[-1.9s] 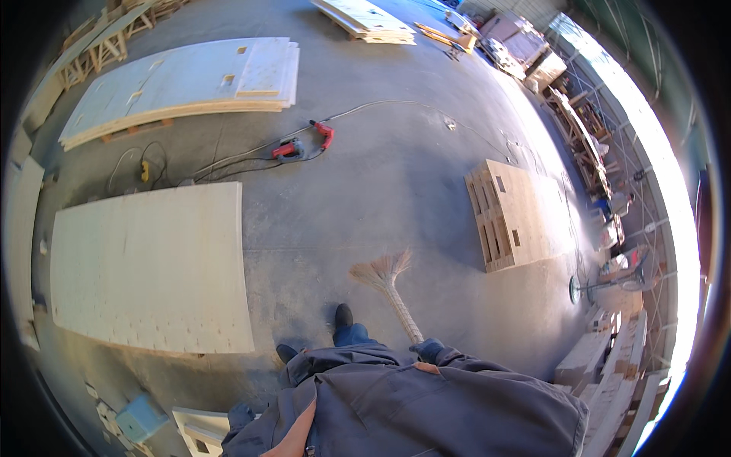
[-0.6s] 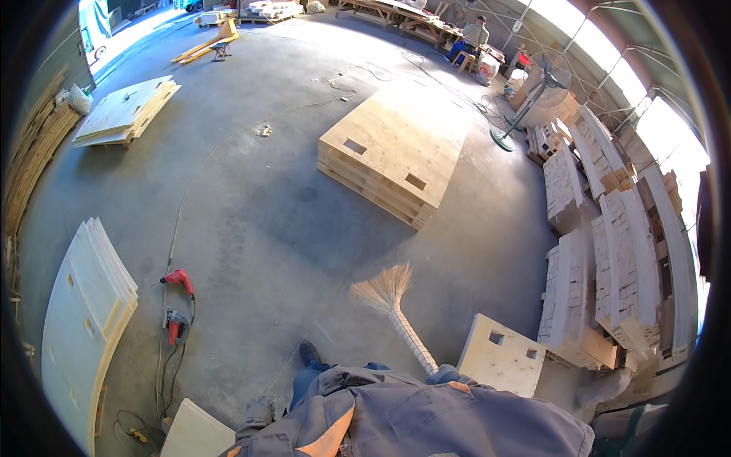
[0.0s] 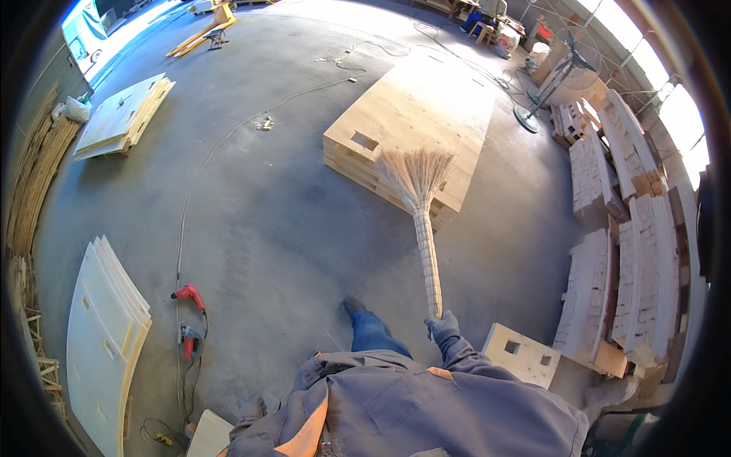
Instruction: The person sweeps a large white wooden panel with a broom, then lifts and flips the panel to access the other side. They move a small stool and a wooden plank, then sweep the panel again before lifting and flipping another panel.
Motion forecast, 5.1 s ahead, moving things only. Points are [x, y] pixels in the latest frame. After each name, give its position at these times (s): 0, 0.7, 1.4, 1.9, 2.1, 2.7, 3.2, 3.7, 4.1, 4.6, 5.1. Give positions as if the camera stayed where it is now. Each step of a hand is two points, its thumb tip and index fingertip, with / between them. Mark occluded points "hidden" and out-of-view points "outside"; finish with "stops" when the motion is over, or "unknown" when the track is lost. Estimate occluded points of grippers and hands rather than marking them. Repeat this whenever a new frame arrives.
straw broom with wrapped handle: [423, 223] [379, 131] [379, 131] hidden hidden hidden hidden hidden hidden hidden hidden
large white plywood panel with square cutouts: [91, 348] [91, 348] [91, 348] [91, 348] [91, 348] [91, 348] [91, 348] [91, 348] [91, 348] [112, 344] [111, 352]
left hand: [261, 403]/[258, 403] [290, 389]/[286, 383] [259, 380]/[258, 378] [266, 405]/[264, 403] [262, 399]/[258, 398] [198, 416]/[201, 416] [214, 435]/[215, 434] [164, 428]/[170, 429] [123, 392]/[131, 394] [124, 364]/[130, 362] [129, 379]/[133, 378]
right hand: [428, 318]/[434, 321] [400, 228]/[399, 226] [306, 245]/[311, 249] [207, 233]/[211, 232] [163, 241]/[165, 239] [172, 271]/[173, 270] [110, 323]/[112, 316] [110, 353]/[113, 348] [110, 337]/[113, 330] [112, 322]/[115, 317] [101, 331]/[99, 324]

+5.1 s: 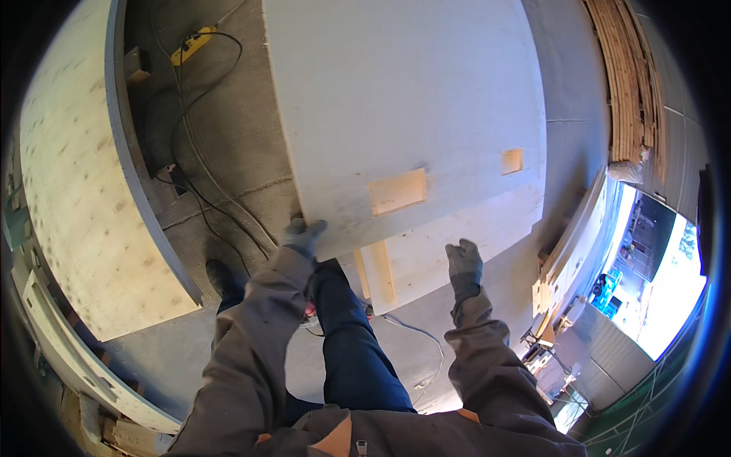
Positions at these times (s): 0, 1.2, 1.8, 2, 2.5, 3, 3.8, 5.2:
large white plywood panel with square cutouts: [411, 103] [239, 129] [166, 121] [150, 141] [129, 164] [105, 178] [99, 183] [157, 91]
left hand: [323, 222]/[319, 220] [157, 314]/[155, 310] [167, 347]/[163, 343] [291, 392]/[280, 368] [317, 374]/[320, 362] [224, 349]/[232, 344] [213, 351]/[224, 346] [288, 409]/[300, 402]
right hand: [448, 248]/[459, 243] [389, 258]/[404, 259] [272, 322]/[294, 312] [248, 334]/[275, 328] [204, 342]/[224, 333] [185, 344]/[184, 318] [385, 143]/[419, 144] outside

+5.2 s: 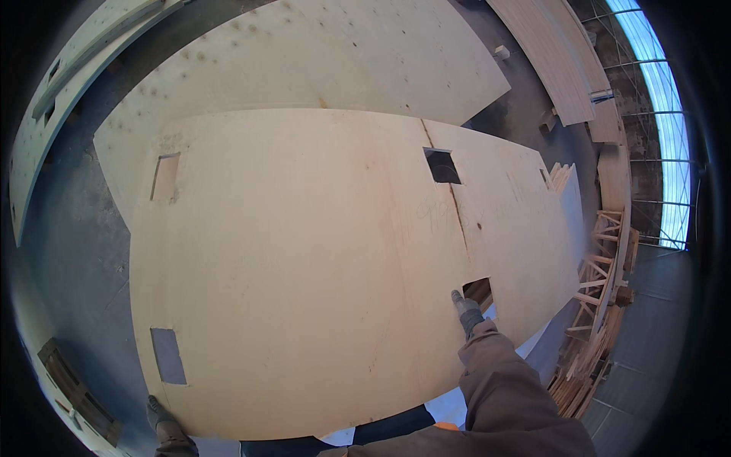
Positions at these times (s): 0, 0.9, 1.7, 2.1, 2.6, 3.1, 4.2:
large white plywood panel with square cutouts: [354, 246] [328, 215] [314, 191] [314, 197] [321, 188] [323, 188] [327, 186]
left hand: [150, 396]/[154, 399] [221, 434]/[227, 431] [233, 395]/[242, 387] [234, 392]/[241, 382] [228, 386]/[236, 375] [239, 376]/[247, 364] [232, 372]/[242, 359]
right hand: [452, 289]/[460, 304] [428, 201]/[442, 197] [403, 287]/[385, 281] [397, 280]/[379, 275] [390, 284]/[374, 280] [395, 267]/[381, 263] [386, 263]/[374, 263]

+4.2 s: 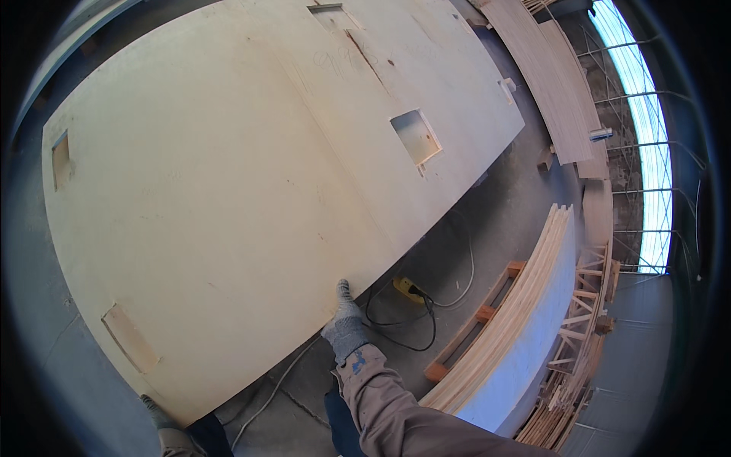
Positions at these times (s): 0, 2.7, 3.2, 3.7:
large white plywood panel with square cutouts: [274, 171] [276, 205] [274, 214] [276, 217]
right hand: [342, 281]/[326, 281] [324, 273]/[331, 279] stops

